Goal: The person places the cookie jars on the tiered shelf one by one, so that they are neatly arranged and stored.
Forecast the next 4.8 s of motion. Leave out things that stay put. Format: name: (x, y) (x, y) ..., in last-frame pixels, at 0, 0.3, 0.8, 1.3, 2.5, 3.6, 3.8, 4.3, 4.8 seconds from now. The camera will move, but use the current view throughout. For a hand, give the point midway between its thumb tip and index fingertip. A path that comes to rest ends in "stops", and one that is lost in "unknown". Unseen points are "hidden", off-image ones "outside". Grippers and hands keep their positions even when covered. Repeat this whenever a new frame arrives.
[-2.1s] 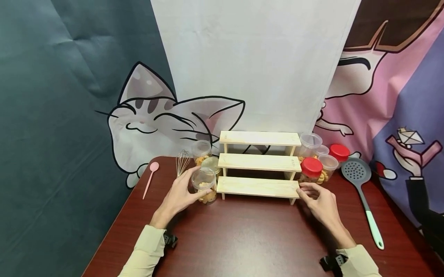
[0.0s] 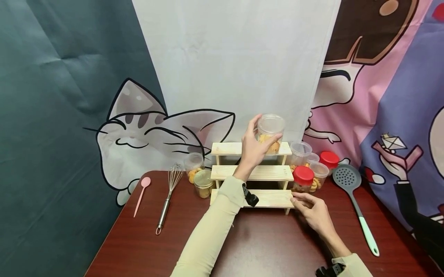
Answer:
wide clear cookie jar: (270, 135) (277, 132) stops
left hand: (272, 124) (278, 121) (279, 121) (272, 142) (254, 150) (204, 175) (206, 178) (202, 180) (202, 181)

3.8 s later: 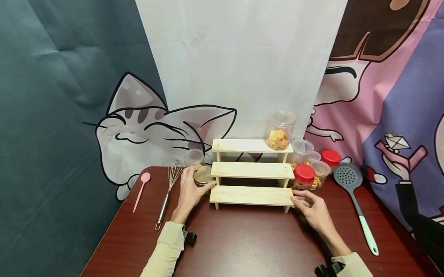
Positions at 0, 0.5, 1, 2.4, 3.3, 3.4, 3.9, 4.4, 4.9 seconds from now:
gold-lidded cookie jar: (204, 179) (203, 179) (202, 179) (217, 145) (249, 134) (250, 134) stops
left hand: (207, 175) (202, 177) (203, 178) (215, 139) (250, 125) (251, 125) (253, 125) (254, 125) (250, 127)

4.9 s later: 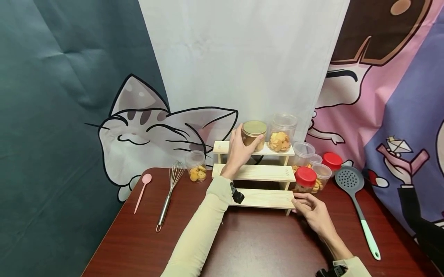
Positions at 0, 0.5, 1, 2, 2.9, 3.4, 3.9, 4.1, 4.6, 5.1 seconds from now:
clear cookie jar with translucent lid: (196, 166) (196, 166) (197, 166) (197, 160) (205, 136) (221, 134) (226, 133) stops
left hand: (251, 129) (212, 142) (194, 154) (196, 152) (206, 127) (222, 125) (227, 123) (228, 123) (226, 125) (214, 151)

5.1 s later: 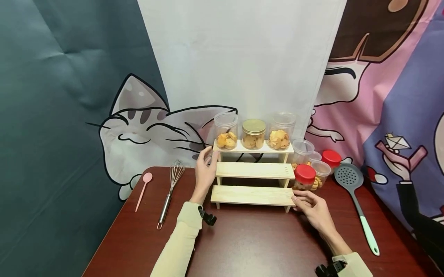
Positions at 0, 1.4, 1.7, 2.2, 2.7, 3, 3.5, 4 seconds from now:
red-lidded cookie jar: (303, 178) (304, 182) (309, 178) (311, 176) (310, 172) (306, 167) (281, 160) (255, 159)
left hand: (213, 149) (216, 185) stops
right hand: (294, 196) (305, 176) (313, 172) (312, 167) (309, 164) (303, 159) (277, 151) (250, 150)

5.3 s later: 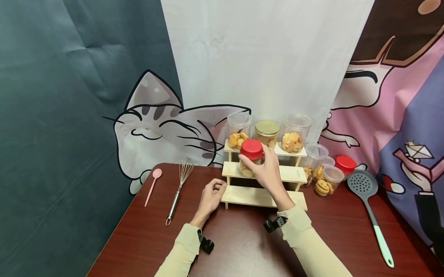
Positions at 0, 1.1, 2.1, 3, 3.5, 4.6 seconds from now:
small clear jar of swirl cookies: (328, 181) (328, 181) (331, 181) (332, 179) (326, 167) (291, 160)
right hand: (248, 150) (291, 171) (334, 177) (333, 173) (329, 163) (293, 154)

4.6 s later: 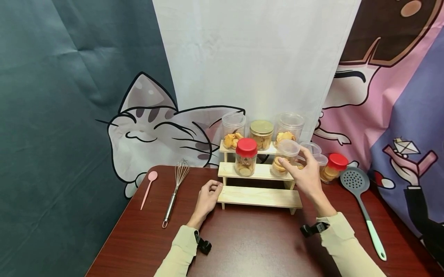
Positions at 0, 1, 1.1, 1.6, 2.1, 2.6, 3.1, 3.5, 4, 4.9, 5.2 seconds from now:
small clear jar of swirl cookies: (285, 158) (267, 158) stops
right hand: (287, 153) (268, 152) (268, 152) (269, 160) (277, 166) (317, 167) (343, 165) (345, 162) (341, 161) (346, 161) (342, 160)

